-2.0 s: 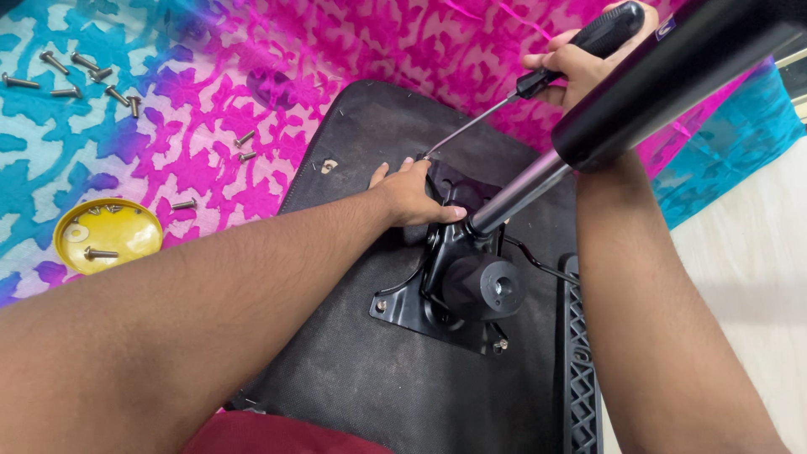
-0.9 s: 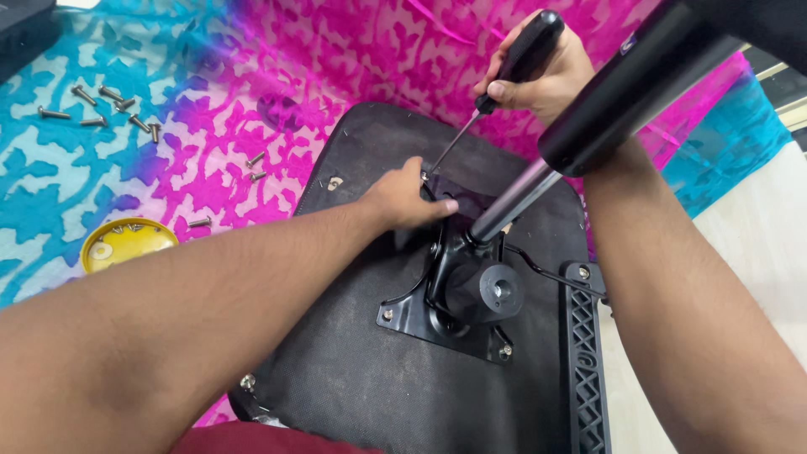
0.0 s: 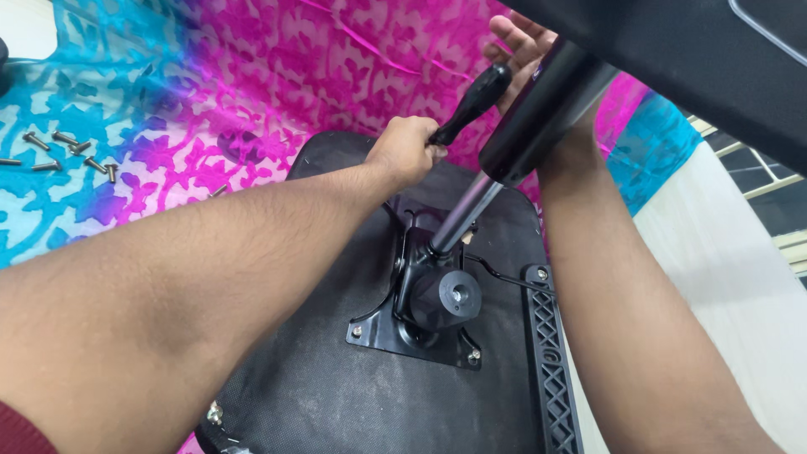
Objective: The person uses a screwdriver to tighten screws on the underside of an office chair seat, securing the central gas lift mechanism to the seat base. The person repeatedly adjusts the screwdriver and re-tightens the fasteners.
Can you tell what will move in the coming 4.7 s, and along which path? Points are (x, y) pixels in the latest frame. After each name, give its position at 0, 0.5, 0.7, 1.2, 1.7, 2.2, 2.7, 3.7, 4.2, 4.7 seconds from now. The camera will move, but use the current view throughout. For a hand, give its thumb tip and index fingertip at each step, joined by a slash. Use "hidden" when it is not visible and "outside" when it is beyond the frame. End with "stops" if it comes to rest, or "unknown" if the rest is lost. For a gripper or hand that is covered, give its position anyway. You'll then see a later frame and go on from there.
black-handled screwdriver: (445, 134) (434, 125) (447, 115) (452, 114) (451, 120) (451, 119) (451, 121) (442, 122) (441, 117) (443, 109)
left hand: (438, 148)/(434, 150) (437, 143)/(433, 142) (445, 138)/(439, 132) (431, 239)/(365, 190) (427, 231)/(378, 188) (427, 222)/(384, 194) (426, 215)/(386, 196) (413, 219)/(389, 191) (452, 132)/(437, 121) (453, 127)/(438, 124)
right hand: (554, 22)/outside (543, 45)/(528, 26) (461, 90)/(465, 58) (467, 100)/(460, 74) (467, 97)/(461, 77) (458, 98)/(459, 79) (458, 98)/(464, 78) (440, 104)/(444, 100) (440, 104)/(445, 104) (464, 74)/(454, 32)

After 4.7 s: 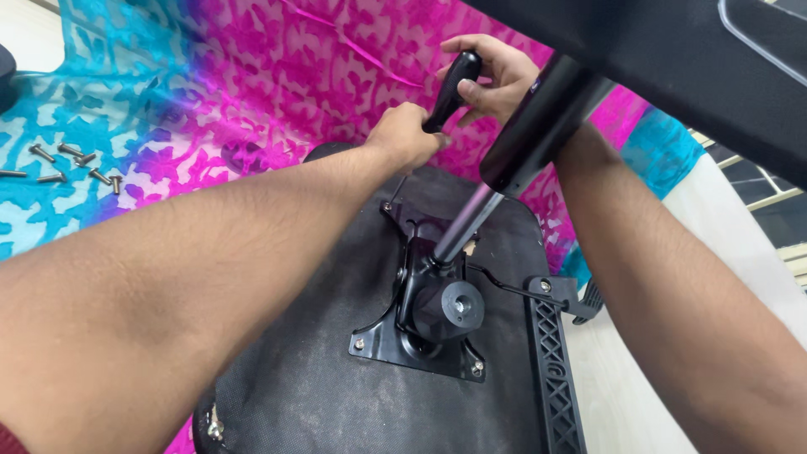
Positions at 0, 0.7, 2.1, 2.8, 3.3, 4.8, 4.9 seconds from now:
black-handled screwdriver: (435, 122) (454, 115) (454, 143) (452, 128) (441, 118) (447, 99) (446, 101)
left hand: (446, 139)/(431, 136) (461, 134)/(442, 141) (376, 438)/(490, 274) (459, 144)/(446, 131) (449, 130)/(436, 124) (453, 125)/(439, 103) (457, 120)/(442, 92)
right hand: (455, 88)/(445, 46) (463, 96)/(460, 77) (471, 127)/(476, 108) (459, 117)/(462, 100) (458, 103)/(456, 76) (463, 76)/(467, 83) (471, 70)/(479, 78)

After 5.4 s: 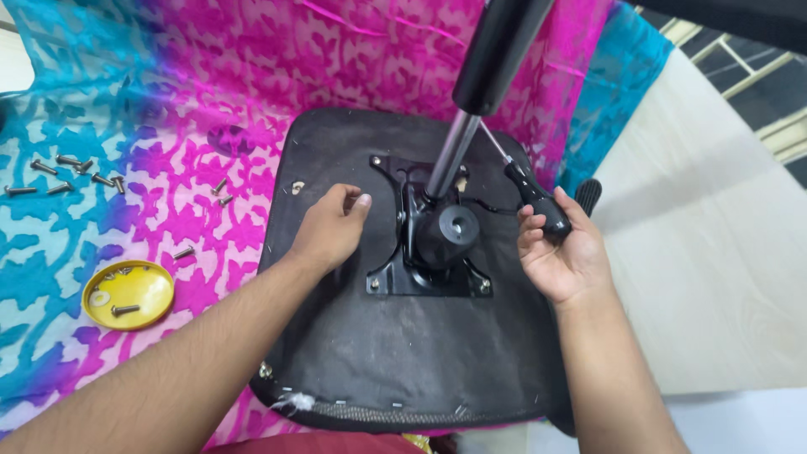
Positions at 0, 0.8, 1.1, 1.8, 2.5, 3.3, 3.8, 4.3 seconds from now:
black-handled screwdriver: (520, 179) (511, 354) (500, 395) (523, 335) (559, 320) (662, 305) (689, 249) (654, 224)
left hand: (364, 199)/(354, 196) (461, 277)/(455, 277) (490, 322)/(484, 337) (499, 356)/(481, 366) outside (488, 359)/(468, 343) (519, 277)/(514, 266) (519, 320)/(493, 275)
right hand: (565, 187)/(537, 200) (504, 409)/(504, 392) (506, 451)/(498, 420) (578, 344)/(560, 330) (607, 316)/(589, 307) (700, 297)/(701, 280) (735, 229)/(748, 208) (709, 171)/(689, 174)

